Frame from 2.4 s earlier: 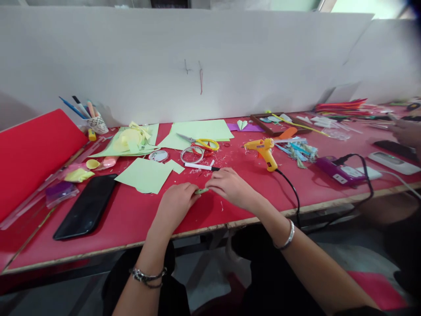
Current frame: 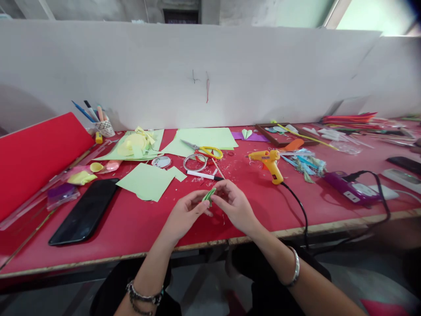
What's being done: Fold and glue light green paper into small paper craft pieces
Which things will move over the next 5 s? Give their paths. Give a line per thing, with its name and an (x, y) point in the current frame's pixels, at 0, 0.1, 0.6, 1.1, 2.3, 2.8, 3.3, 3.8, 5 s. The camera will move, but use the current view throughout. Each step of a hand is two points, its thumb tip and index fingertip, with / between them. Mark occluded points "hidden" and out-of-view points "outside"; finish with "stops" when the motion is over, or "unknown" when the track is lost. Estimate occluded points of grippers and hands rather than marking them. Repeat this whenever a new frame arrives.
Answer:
left hand: (209, 201)/(212, 193) (207, 198)/(211, 194) (206, 196)/(211, 194) (203, 193)/(211, 192) (198, 190)/(200, 190) (207, 200)/(203, 184) (206, 201)/(208, 192) (209, 200)/(210, 188) (204, 199)/(205, 194)
right hand: (212, 197)/(215, 191) (212, 197)/(214, 192) (213, 196)/(216, 187) (216, 196)/(216, 198) (216, 199)/(216, 200) (219, 196)/(218, 199) (219, 196)/(219, 198) (219, 196)/(216, 199) (219, 194)/(221, 198)

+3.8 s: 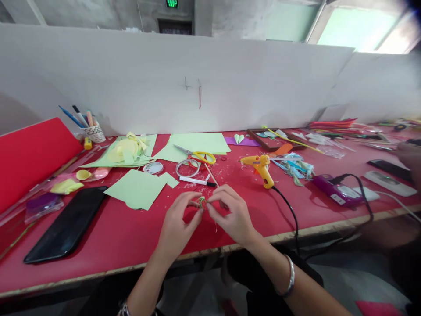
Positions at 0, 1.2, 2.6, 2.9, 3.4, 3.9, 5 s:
folded light green paper piece: (201, 202) (204, 203) (203, 202) (202, 203) (205, 203) (202, 204) (204, 210)
left hand: (201, 207)/(202, 195) (195, 206)/(197, 201) (199, 209)/(199, 210) (202, 211)/(198, 213) (201, 212)/(201, 217) (194, 206)/(198, 203) (196, 211)/(203, 209)

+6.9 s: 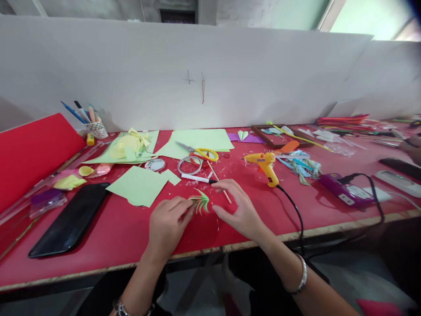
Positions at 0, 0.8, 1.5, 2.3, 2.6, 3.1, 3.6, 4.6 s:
left hand: (194, 206)/(194, 204) (198, 208)/(198, 207) (195, 206)/(195, 205) (195, 206)/(196, 207) (193, 205)/(194, 205) (189, 201)/(192, 199) (200, 207)/(200, 195) (196, 205)/(197, 196)
right hand: (215, 207)/(211, 188) (208, 212)/(206, 197) (212, 209)/(213, 191) (215, 205)/(210, 205) (216, 204)/(212, 205) (218, 201)/(214, 202) stops

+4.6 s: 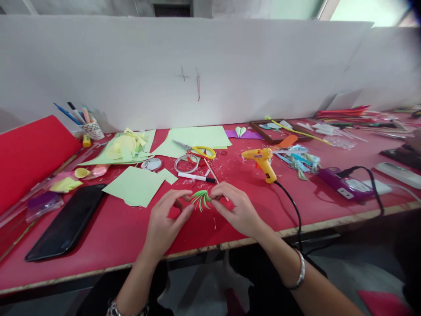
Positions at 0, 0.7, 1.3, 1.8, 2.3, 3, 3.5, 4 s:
left hand: (191, 204)/(192, 194) (202, 212)/(196, 205) (197, 208)/(194, 202) (191, 203)/(195, 201) (192, 202)/(196, 200) (193, 202)/(196, 204) stops

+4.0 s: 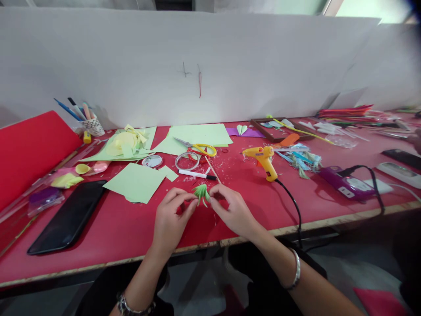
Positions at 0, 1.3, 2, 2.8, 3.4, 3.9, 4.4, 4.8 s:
folded light green paper piece: (201, 193) (201, 192) (203, 191) (201, 194) (203, 203) (197, 198) (205, 207) (203, 205)
right hand: (211, 199)/(210, 201) (204, 200)/(208, 203) (209, 195)/(215, 198) (209, 202)/(211, 206) (206, 213)/(213, 215) (215, 198)/(215, 202) (215, 208)/(207, 200) (210, 210)/(210, 206)

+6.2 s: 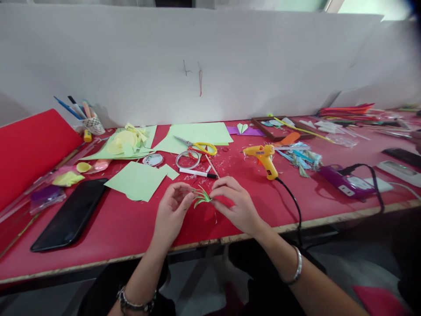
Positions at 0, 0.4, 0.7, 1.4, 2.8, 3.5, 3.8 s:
folded light green paper piece: (203, 197) (200, 197) (202, 198) (205, 191) (209, 187) (207, 191) (206, 193)
left hand: (192, 193)/(189, 188) (193, 192)/(194, 188) (196, 195)/(195, 188) (198, 195)/(199, 185) (203, 203)/(201, 181) (197, 196)/(192, 179) (199, 199)/(193, 181)
right hand: (212, 199)/(209, 200) (211, 201)/(206, 203) (211, 200)/(208, 201) (217, 194)/(211, 194) (219, 192)/(215, 190) (217, 193)/(210, 191) (217, 192)/(211, 193)

